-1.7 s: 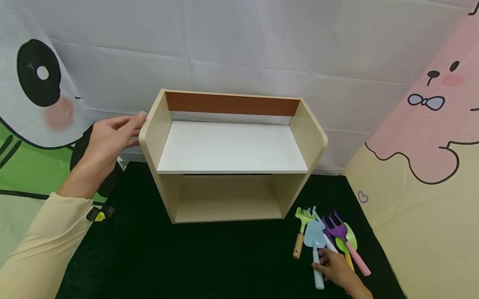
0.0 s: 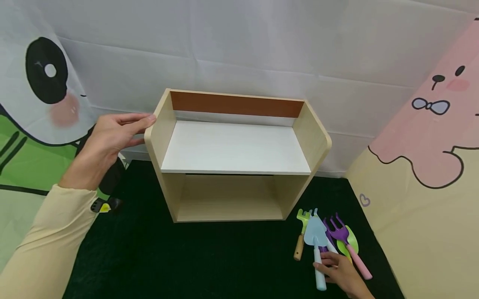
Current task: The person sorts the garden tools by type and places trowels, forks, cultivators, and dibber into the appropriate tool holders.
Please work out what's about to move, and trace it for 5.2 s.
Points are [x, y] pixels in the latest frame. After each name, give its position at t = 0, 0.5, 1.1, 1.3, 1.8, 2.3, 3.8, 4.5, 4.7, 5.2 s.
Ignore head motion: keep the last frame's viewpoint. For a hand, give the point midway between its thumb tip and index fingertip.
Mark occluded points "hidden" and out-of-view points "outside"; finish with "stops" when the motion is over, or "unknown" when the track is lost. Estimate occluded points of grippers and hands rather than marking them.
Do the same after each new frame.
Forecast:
light blue trowel: [317, 249] [314, 245] [310, 242] [308, 241] [306, 234] [301, 226] [277, 187] [263, 169] [259, 164] [250, 151]
right hand: [309, 260] [307, 256] [304, 254] [303, 252] [301, 246] [297, 238] [273, 200] [258, 181] [254, 175] [244, 163]

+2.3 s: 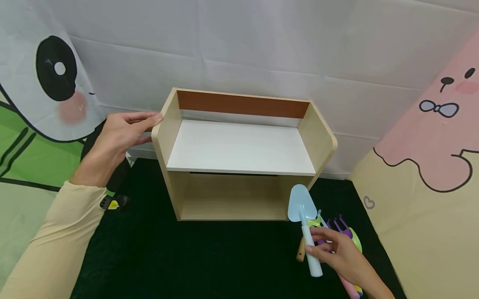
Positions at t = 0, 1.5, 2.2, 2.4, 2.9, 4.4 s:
light blue trowel: [305, 227] [282, 188] [268, 169] [264, 164] [255, 151] [219, 141]
right hand: [302, 239] [278, 201] [263, 181] [259, 175] [249, 163] [212, 149]

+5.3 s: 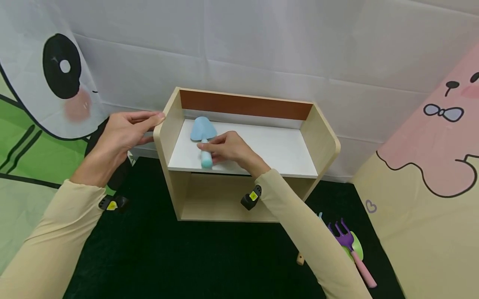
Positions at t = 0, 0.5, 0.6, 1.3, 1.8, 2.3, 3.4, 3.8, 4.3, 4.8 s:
right hand: [196, 148] [191, 148] [191, 148] [198, 149] [209, 152] [220, 156] [247, 168] [254, 174] [264, 185] [272, 194]

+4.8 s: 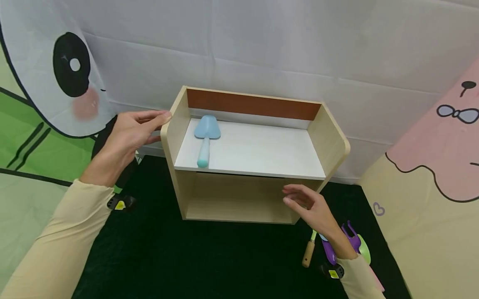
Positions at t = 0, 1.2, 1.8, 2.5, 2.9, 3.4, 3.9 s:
right hand: [278, 195] [295, 219] [299, 229] [305, 240] [304, 244] stops

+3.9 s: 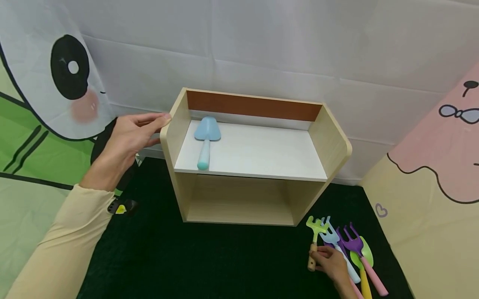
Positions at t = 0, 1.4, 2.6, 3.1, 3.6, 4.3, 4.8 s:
green hand rake with wooden handle: [314, 243] [313, 254] [295, 252] [289, 245] [282, 236] [270, 225] [262, 217]
right hand: [305, 249] [303, 262] [287, 258] [281, 250] [274, 242] [264, 232] [255, 224]

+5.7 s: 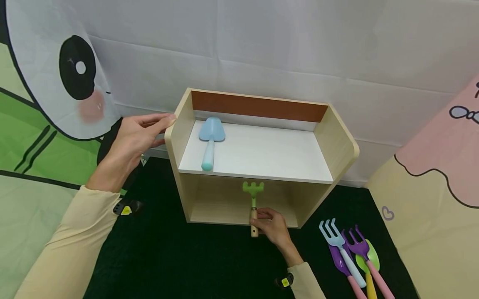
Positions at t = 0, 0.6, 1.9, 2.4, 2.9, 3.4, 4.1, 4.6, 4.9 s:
green hand rake with wooden handle: [254, 208] [247, 203] [231, 199] [225, 200] [220, 200] [218, 198] stops
right hand: [247, 215] [241, 210] [225, 205] [219, 206] [214, 205] [211, 203] [210, 200] [212, 199] [215, 200]

